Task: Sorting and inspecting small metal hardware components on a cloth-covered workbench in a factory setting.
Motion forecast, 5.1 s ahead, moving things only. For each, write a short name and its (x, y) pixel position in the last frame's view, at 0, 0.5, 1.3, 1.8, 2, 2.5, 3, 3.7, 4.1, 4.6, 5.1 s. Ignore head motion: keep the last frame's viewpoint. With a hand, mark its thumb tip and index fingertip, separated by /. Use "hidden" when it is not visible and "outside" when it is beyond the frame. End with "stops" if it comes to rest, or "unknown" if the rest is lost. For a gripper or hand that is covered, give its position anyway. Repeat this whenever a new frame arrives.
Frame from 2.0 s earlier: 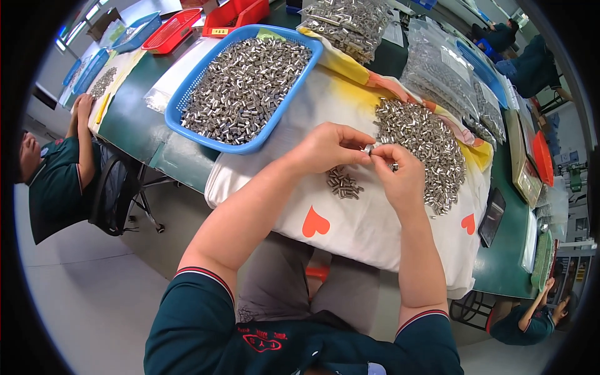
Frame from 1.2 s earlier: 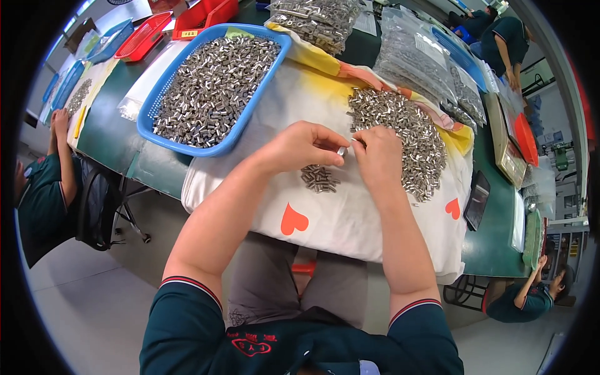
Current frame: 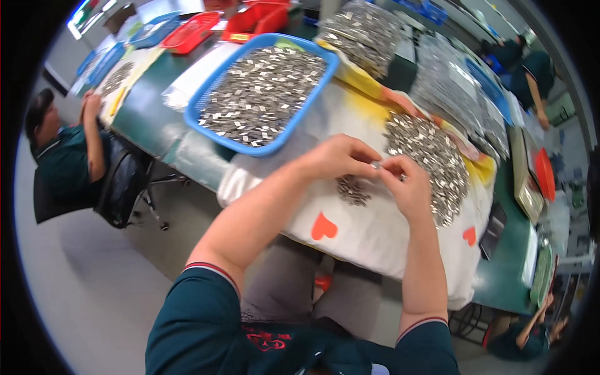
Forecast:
right hand: (382, 172)/(385, 167) (392, 148)/(391, 149) (387, 160)/(388, 158) (379, 173)/(380, 168) (385, 173)/(388, 171) (404, 164)/(406, 161) (390, 168)/(391, 164) (385, 173)/(385, 168) (397, 154)/(397, 152) (395, 148)/(394, 145) (382, 169)/(383, 164)

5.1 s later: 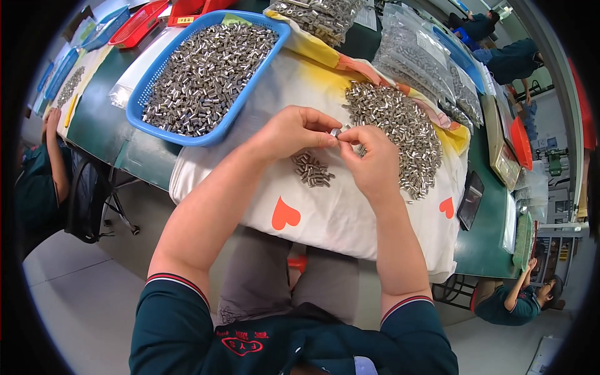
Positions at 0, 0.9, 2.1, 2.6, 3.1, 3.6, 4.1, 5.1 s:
left hand: (333, 140)/(337, 128) (332, 143)/(338, 131) (333, 142)/(337, 131) (339, 147)/(343, 135) (335, 132)/(340, 121) (334, 136)/(339, 125) (332, 138)/(337, 127) (342, 147)/(347, 135)
right hand: (343, 142)/(344, 137) (357, 128)/(358, 121) (344, 148)/(344, 141) (352, 105)/(351, 103) (348, 132)/(347, 127) (346, 137)/(347, 132) (345, 140)/(345, 135) (361, 131)/(362, 131)

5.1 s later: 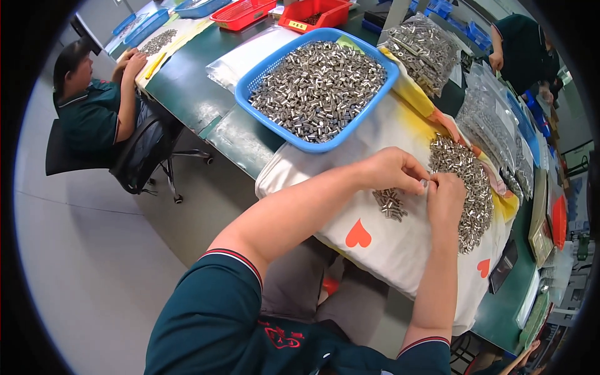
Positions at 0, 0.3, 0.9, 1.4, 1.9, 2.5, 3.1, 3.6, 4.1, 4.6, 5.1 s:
round metal gauge disc: (424, 184) (418, 171) (417, 173) (419, 192) (419, 173) (416, 174) (415, 179) (418, 173) (416, 174) stops
left hand: (420, 190)/(424, 181) (416, 179)/(421, 169) (415, 179)/(416, 170) (416, 200)/(421, 187) (416, 178)/(422, 169) (412, 182)/(418, 171) (412, 186)/(418, 175) (416, 178)/(420, 167) (412, 182)/(417, 170) (415, 188)/(418, 177) (413, 185)/(418, 175)
right hand: (434, 180)/(434, 180) (434, 174)/(433, 172) (424, 184)/(426, 177) (431, 172)/(432, 169) (428, 183)/(426, 177) (425, 186)/(426, 181) (430, 199)/(432, 193) (429, 187)/(428, 183) (425, 186)/(425, 179) (439, 190)/(439, 187) (435, 194)/(433, 193)

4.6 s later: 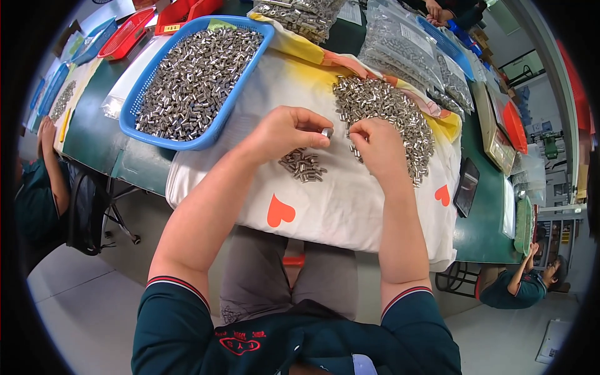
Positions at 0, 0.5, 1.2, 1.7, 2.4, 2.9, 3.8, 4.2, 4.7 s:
round metal gauge disc: (326, 132) (325, 131) (328, 130) (327, 131) (323, 123) (325, 123) (324, 131) (316, 123) (315, 127)
left hand: (326, 142)/(328, 129) (324, 139)/(328, 127) (325, 136)/(328, 124) (325, 138)/(329, 126) (323, 130)/(327, 118) (324, 130)/(328, 119) (323, 136)/(326, 125) (314, 131)/(319, 119) (315, 134)/(318, 122)
right hand: (357, 133)/(357, 131) (356, 139)/(354, 139) (336, 139)/(337, 132) (336, 136)/(340, 132) (342, 125)/(342, 123) (333, 130)/(333, 127) (343, 121)/(343, 119) (339, 121)/(338, 120) (328, 136)/(329, 131)

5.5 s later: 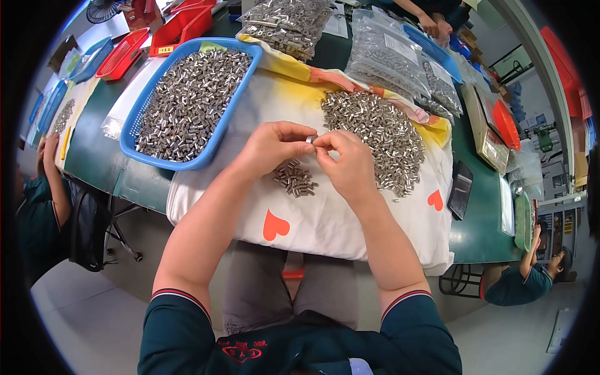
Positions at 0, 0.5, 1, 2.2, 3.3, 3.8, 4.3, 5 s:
round metal gauge disc: (311, 140) (312, 146) (301, 158) (304, 152) hidden hidden (354, 205) (354, 205)
left hand: (309, 149)/(312, 136) (310, 155)/(314, 141) (296, 163)/(302, 150) (299, 157)/(304, 144) (352, 181)/(355, 171) (355, 196)/(359, 176) (283, 242)/(294, 243) (288, 238)/(300, 241)
right hand: (320, 149)/(322, 146) (319, 152)/(321, 146) (330, 136)/(329, 128) (450, 177)/(467, 181) (360, 211)/(370, 186) (357, 202)/(360, 194) (276, 175)/(280, 163) (294, 179)/(303, 166)

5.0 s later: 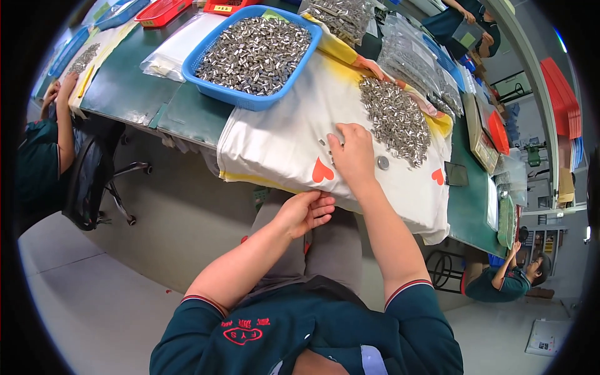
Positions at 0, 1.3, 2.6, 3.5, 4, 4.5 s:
small bunch of metal sleeves: hidden (343, 171) (323, 206) (299, 211) (255, 26) hidden
left hand: (316, 191)/(326, 194) (327, 185)/(345, 191) (329, 185)/(344, 187) (296, 191)/(309, 190) (254, 12)/(254, 17) (274, 46)/(270, 40)
right hand: (332, 136)/(340, 128) (334, 164)/(338, 163) (337, 203)/(336, 194) (353, 229)/(353, 221) (375, 250)/(374, 244) (383, 245)/(383, 240)

